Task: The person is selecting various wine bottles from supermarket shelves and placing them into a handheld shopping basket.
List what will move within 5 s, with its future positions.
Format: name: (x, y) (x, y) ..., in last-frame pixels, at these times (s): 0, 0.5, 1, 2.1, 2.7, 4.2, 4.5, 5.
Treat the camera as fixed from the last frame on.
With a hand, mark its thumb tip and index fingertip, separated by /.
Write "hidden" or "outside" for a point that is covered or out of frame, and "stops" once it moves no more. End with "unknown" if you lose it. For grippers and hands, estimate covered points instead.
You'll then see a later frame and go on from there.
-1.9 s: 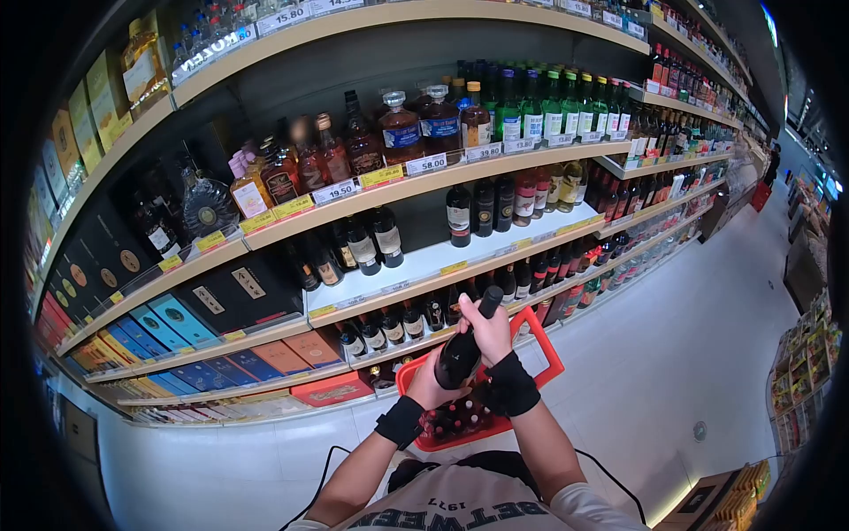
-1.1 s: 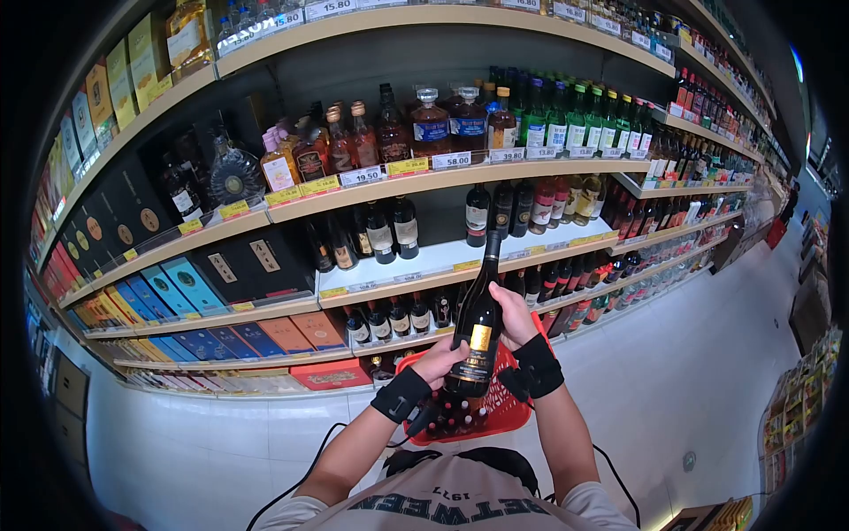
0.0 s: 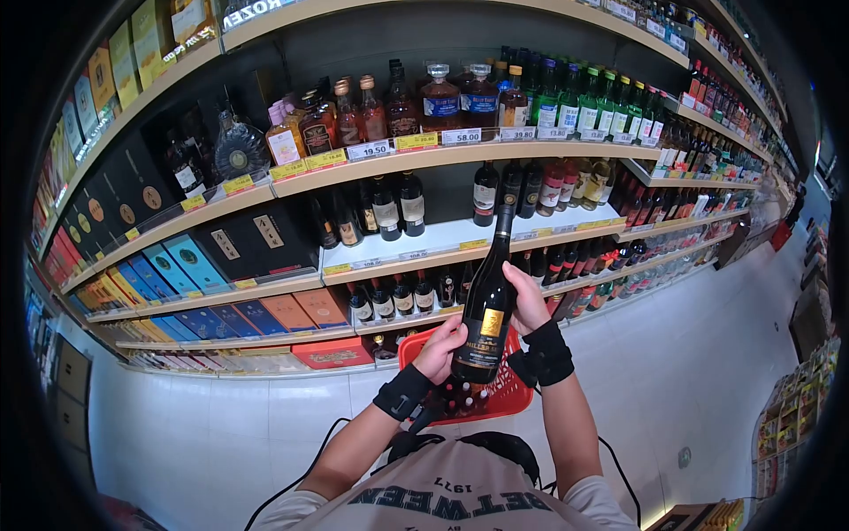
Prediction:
black wine bottle with gold label: (488, 308) (489, 310) (484, 316) (489, 291) (482, 283) (414, 342) (409, 363) (424, 373)
left hand: (465, 327)/(477, 315) (466, 330)/(476, 323) (453, 330)/(480, 329) (456, 332)/(485, 314) (451, 327)/(447, 292) (396, 373)/(399, 333) (388, 387)/(400, 355) (405, 386)/(417, 364)
right hand: (505, 263)/(494, 271) (502, 277)/(493, 270) (508, 260)/(488, 257) (506, 228)/(489, 231) (492, 225)/(492, 228) (437, 330)/(441, 328) (435, 349)/(440, 355) (441, 370)/(450, 381)

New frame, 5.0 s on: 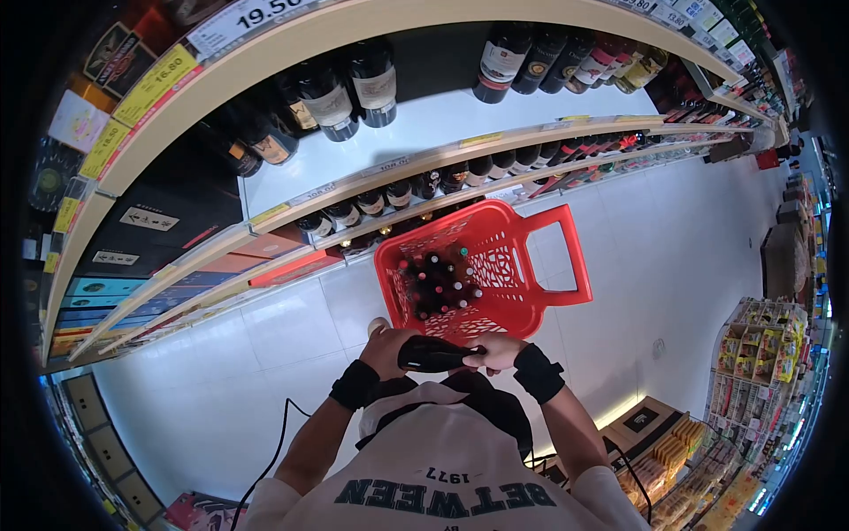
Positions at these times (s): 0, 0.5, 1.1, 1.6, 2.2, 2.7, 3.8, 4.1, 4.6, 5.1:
black wine bottle with gold label: (432, 354) (477, 335) (488, 317) (485, 314) (485, 308) (483, 307) (479, 304) stops
left hand: (410, 371)/(418, 335) (452, 335)/(453, 309) (395, 360)/(390, 352) (393, 362)/(388, 358) (391, 366)/(388, 362) (389, 365)/(386, 362) (398, 355)/(396, 351) stops
right hand: (459, 361)/(469, 364) (496, 347)/(510, 346) (496, 321)/(502, 321) (488, 319)/(494, 320) (490, 309)/(496, 315) (488, 308)/(492, 312) (480, 298)/(485, 298) (481, 300)/(485, 300) (478, 303)/(481, 301) (475, 303)/(477, 302)

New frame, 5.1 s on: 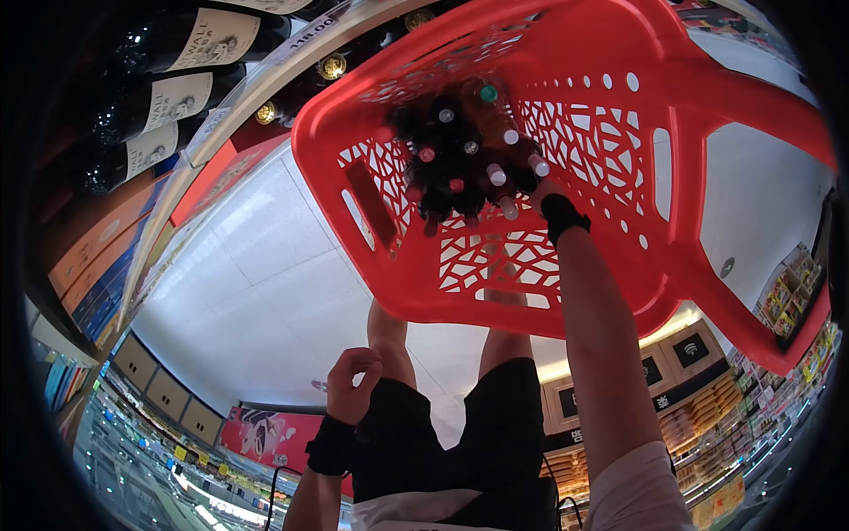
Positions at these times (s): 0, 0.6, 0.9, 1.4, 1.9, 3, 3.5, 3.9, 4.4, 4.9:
black wine bottle with gold label: (528, 185) (533, 143) stops
red plastic shopping basket: (494, 167) (494, 167) (494, 167) (494, 167) (494, 167) (508, 195) (530, 221) (568, 206) (633, 239) (654, 257)
left hand: (377, 366)/(373, 356) (310, 404)/(304, 391) (245, 456)/(238, 443) outside outside outside outside outside outside/(565, 528) (607, 530)/(600, 527)
right hand: (533, 194)/(535, 189) (553, 252)/(554, 246) (532, 400)/(533, 382) (629, 521)/(629, 503) (762, 409)/(778, 384) (730, 330)/(742, 322) (764, 358)/(765, 343) (796, 301)/(793, 285) (815, 329)/(815, 311) (805, 349)/(804, 334)

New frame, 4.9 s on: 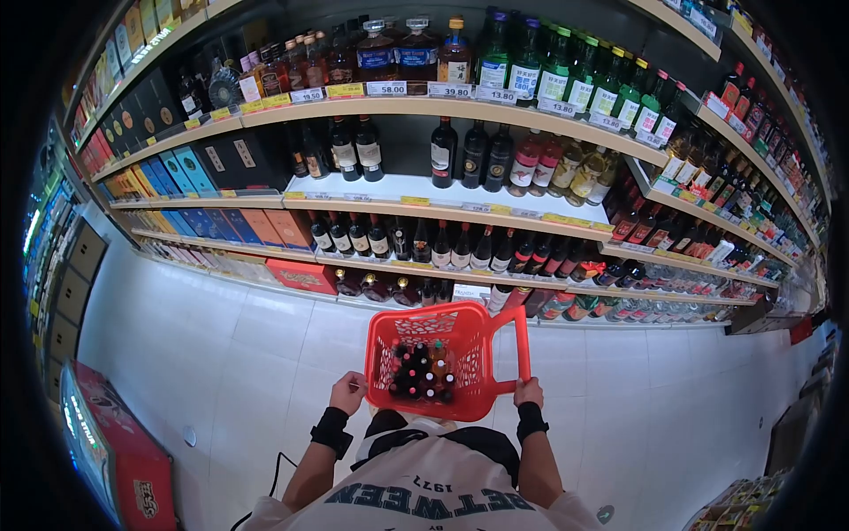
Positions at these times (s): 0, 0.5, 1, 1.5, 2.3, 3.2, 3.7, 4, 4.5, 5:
red plastic shopping basket: (432, 361) (437, 362) (449, 355) stops
left hand: (365, 384)/(363, 381) (369, 390)/(366, 387) (366, 393)/(362, 390) (361, 385)/(358, 378) (312, 330)/(304, 330) (261, 294)/(281, 291) (282, 302)/(279, 312) (297, 293)/(305, 297) (341, 281)/(341, 287) (364, 265)/(364, 264)
right hand: (519, 379)/(529, 385) (524, 381)/(533, 386) (540, 369)/(546, 374) (537, 367)/(544, 372) (465, 370)/(468, 373) (429, 359)/(427, 345) (422, 375)/(428, 389) (456, 351)/(455, 360) (475, 346)/(475, 346) (476, 365)/(476, 362)

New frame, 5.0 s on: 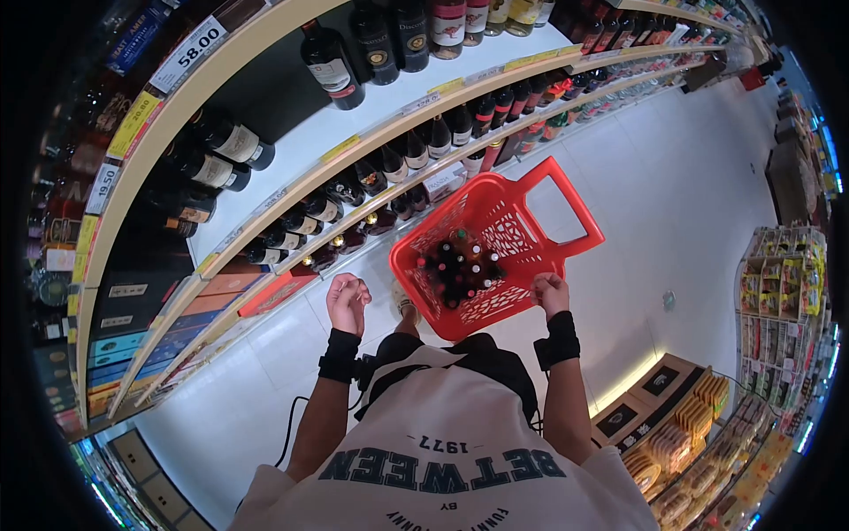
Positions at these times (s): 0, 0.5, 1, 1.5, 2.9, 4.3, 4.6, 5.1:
red-capped wine bottle with white label: hidden (451, 294) (451, 294) (451, 294) (452, 301) (505, 253) (521, 242) (492, 270)
left hand: (353, 283)/(352, 281) (360, 244)/(361, 243) (381, 271)/(380, 271) (409, 284)/(409, 283) (427, 287)/(427, 283) (498, 289)/(483, 249) (535, 306)/(515, 251) (483, 372)/(470, 269)
right hand: (538, 281)/(536, 277) (527, 308)/(527, 310) (511, 283)/(511, 287) (472, 291)/(472, 293) (453, 318)/(455, 320) (528, 245)/(528, 229) (530, 207)/(516, 196) (524, 186)/(508, 175)

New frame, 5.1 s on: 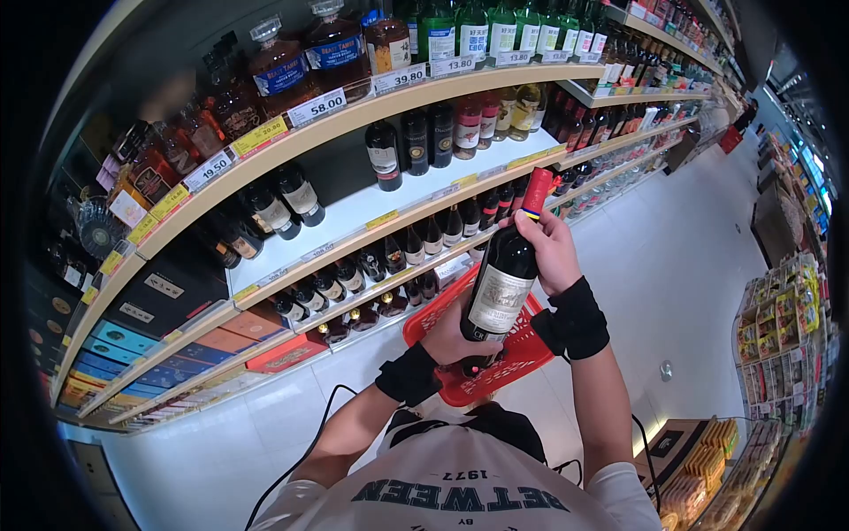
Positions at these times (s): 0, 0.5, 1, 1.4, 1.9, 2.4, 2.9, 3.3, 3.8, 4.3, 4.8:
red-capped wine bottle with white label: (504, 276) (533, 290) (538, 278) (512, 280) (505, 275) (483, 297) (459, 281) (460, 285) (477, 266) (472, 301) (488, 293)
left hand: (501, 353)/(488, 285) (533, 368)/(521, 302) (543, 359)/(520, 285) (509, 361)/(512, 315) (516, 350)/(506, 298) (433, 349)/(514, 321) (415, 329)/(496, 309) (416, 323)/(503, 310) (495, 327)/(447, 272) (488, 317)/(428, 286) (499, 361)/(484, 306)
right hand: (520, 213)/(512, 212) (545, 275)/(534, 224) (571, 286)/(543, 211) (532, 278)/(524, 201) (538, 224)/(511, 204) (510, 209)/(486, 218) (481, 193)/(462, 195) (481, 202)/(454, 208) (480, 216)/(491, 215) (481, 296)/(499, 299) (515, 227)/(483, 190)

